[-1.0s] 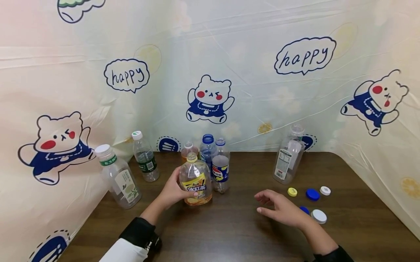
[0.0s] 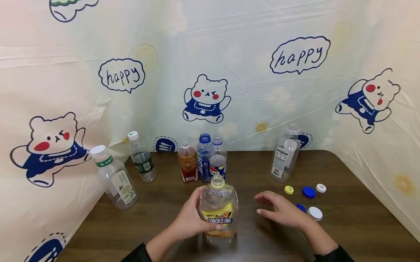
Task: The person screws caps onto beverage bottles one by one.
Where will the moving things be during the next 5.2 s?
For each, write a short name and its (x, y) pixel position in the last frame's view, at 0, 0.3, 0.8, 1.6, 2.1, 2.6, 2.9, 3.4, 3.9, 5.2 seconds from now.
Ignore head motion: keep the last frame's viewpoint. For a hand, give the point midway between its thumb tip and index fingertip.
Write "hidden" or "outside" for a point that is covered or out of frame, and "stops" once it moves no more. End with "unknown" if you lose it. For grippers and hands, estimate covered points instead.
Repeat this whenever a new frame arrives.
wide clear iced tea bottle with yellow label: (219, 213) (226, 217) (227, 215) (226, 212) (228, 212) (231, 212) stops
yellow bottle cap: (289, 190) (289, 190) (289, 190) (286, 191) (270, 172) (253, 165) (241, 167) (233, 174) (232, 178) (232, 180)
left hand: (214, 207) (220, 211) (221, 209) (221, 207) (222, 206) (225, 206) stops
right hand: (256, 206) (257, 207) (285, 190) (284, 194) (268, 177) (249, 171) (237, 173) (231, 181) (230, 184) (230, 187)

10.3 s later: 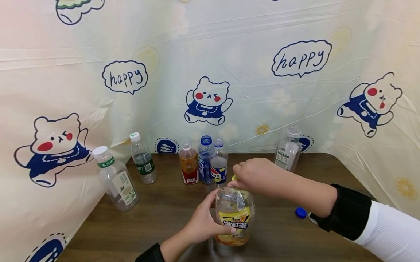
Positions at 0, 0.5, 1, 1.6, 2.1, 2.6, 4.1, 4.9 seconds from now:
wide clear iced tea bottle with yellow label: (235, 215) (234, 215) (230, 214) (225, 213) (180, 200) (154, 195) (149, 188) (149, 188)
yellow bottle cap: (236, 179) (235, 181) (230, 180) (224, 180) (174, 169) (145, 167) (140, 163) (140, 163)
left hand: (228, 209) (227, 208) (224, 208) (219, 208) (175, 198) (146, 194) (145, 207) (182, 169)
right hand: (235, 185) (238, 174) (248, 185) (247, 201) (249, 201) stops

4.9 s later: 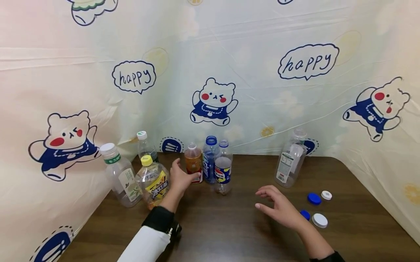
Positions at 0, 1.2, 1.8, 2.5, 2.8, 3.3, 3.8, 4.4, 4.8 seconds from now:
bottle with orange and red label: (194, 164) (192, 173) (203, 189) (225, 207) (228, 208) (228, 210) stops
left hand: (187, 168) (187, 169) (199, 185) (223, 201) (226, 203) (225, 205) stops
right hand: (254, 202) (256, 201) (258, 203) (259, 204) (267, 202) (317, 190) (326, 196) (328, 197) (320, 191)

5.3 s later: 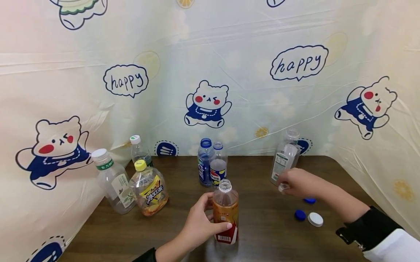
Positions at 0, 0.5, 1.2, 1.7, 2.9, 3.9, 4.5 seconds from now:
small white bottle cap: (283, 187) (248, 178) (227, 179) (228, 181) (232, 183) (232, 185) (233, 187)
right hand: (280, 191) (244, 184) (224, 187) (224, 187) (229, 190) (227, 190) (230, 196)

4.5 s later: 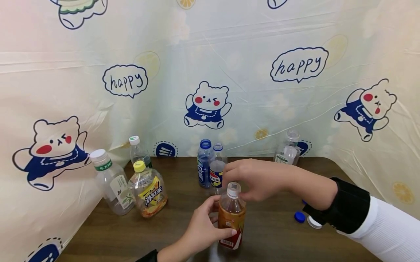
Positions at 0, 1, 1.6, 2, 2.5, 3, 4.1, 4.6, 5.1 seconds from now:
right hand: (230, 198) (227, 195) (232, 197) (229, 195) (233, 197) (233, 194) (232, 196) (231, 193) (241, 190)

